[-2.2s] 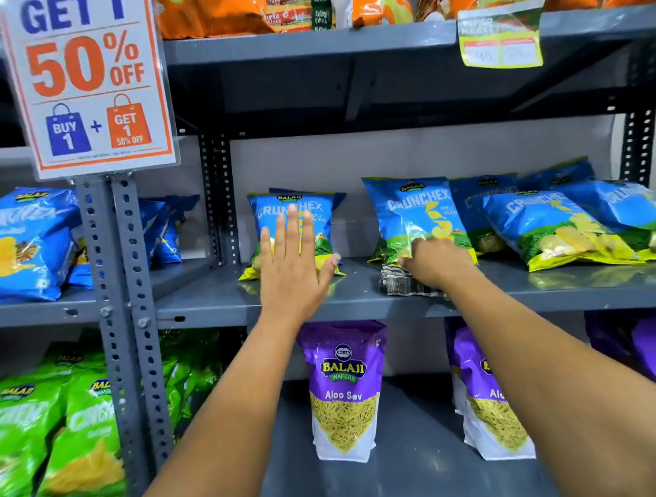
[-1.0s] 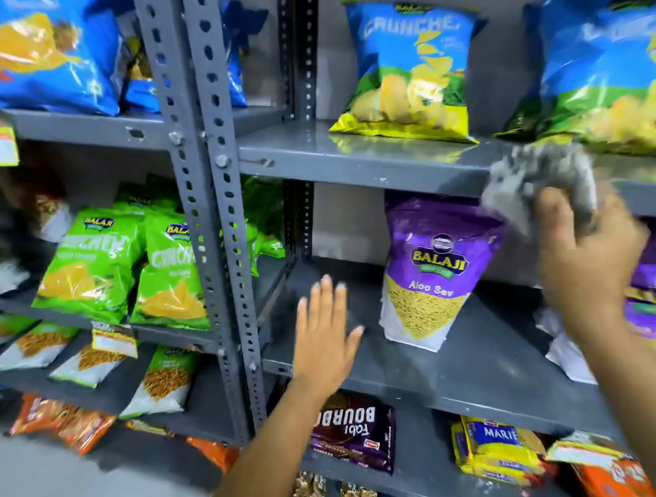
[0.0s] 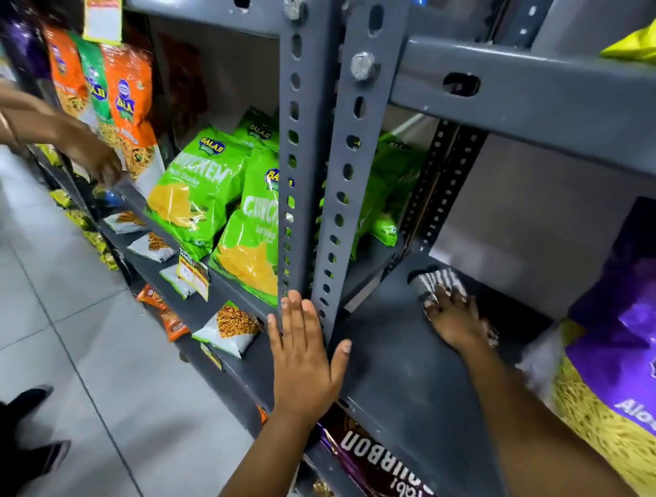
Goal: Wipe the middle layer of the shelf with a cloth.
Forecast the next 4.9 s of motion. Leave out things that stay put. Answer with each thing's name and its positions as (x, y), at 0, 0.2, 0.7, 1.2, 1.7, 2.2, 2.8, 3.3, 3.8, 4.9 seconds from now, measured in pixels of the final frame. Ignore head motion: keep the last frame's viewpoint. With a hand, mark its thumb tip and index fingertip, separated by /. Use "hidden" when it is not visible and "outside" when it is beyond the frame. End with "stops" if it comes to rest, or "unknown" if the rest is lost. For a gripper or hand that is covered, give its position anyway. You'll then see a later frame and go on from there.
striped black and white cloth: (449, 299) (414, 313) (425, 307) (386, 348) (397, 355) (406, 355) outside (482, 475) outside outside
left hand: (344, 333)/(301, 291) (344, 335)/(303, 292) (341, 338)/(302, 292) (343, 342)/(305, 292) (341, 346)/(304, 296) (364, 371)/(333, 313) (384, 375)/(369, 337) (382, 376)/(370, 338) (505, 450)/(478, 396) (521, 464)/(487, 403)
right hand: (429, 304)/(437, 287) (414, 318)/(405, 300) (431, 311)/(424, 292) (372, 358)/(356, 338) (371, 366)/(367, 335) (399, 348)/(398, 331) outside outside/(475, 443) outside outside

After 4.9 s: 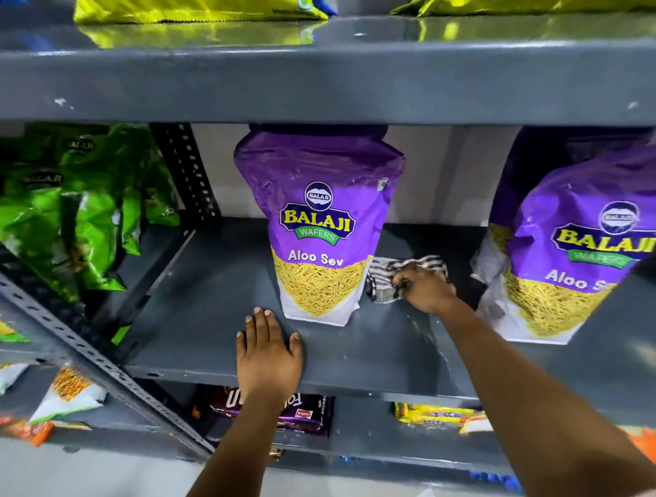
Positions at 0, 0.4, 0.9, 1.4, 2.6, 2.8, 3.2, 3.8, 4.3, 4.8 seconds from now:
striped black and white cloth: (405, 279) (410, 328) (398, 323) (452, 362) (427, 354) (398, 359) (435, 336) (591, 397) (625, 272) (603, 278)
left hand: (291, 330)/(262, 305) (291, 330)/(263, 306) (291, 330)/(262, 307) (290, 332)/(263, 308) (290, 332)/(262, 308) (289, 331)/(261, 309) (289, 339)/(261, 317) (476, 338)/(446, 315) stops
right hand: (401, 290)/(390, 284) (422, 344)/(409, 341) (390, 292)/(394, 298) (421, 367)/(430, 338) (423, 382)/(415, 337) (394, 382)/(377, 341) (428, 337)/(421, 303) (602, 413)/(572, 373) (633, 288)/(598, 263) (589, 294)/(572, 277)

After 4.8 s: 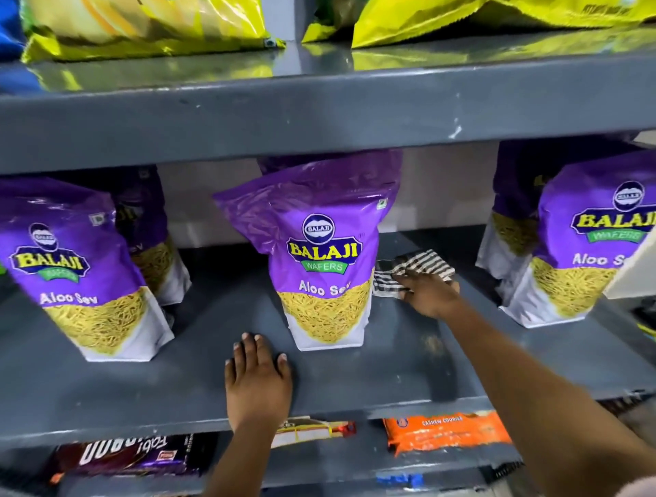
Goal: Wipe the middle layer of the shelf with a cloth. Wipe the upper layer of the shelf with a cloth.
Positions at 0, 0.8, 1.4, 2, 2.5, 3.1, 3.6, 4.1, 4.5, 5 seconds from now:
striped black and white cloth: (412, 275) (408, 332) (492, 365) (461, 368) (515, 365) (306, 392) (140, 400) outside hidden outside
left hand: (278, 352)/(254, 331) (277, 351)/(253, 330) (276, 357)/(254, 336) (276, 355)/(254, 335) (276, 353)/(253, 333) (107, 414)/(112, 386) (45, 417)/(37, 384) (28, 419)/(22, 383) outside outside
right hand: (399, 291)/(392, 276) (431, 318)/(405, 311) (462, 378)/(477, 353) (439, 387)/(450, 357) (476, 375)/(496, 378) (273, 416)/(263, 378) (114, 431)/(93, 400) outside unknown

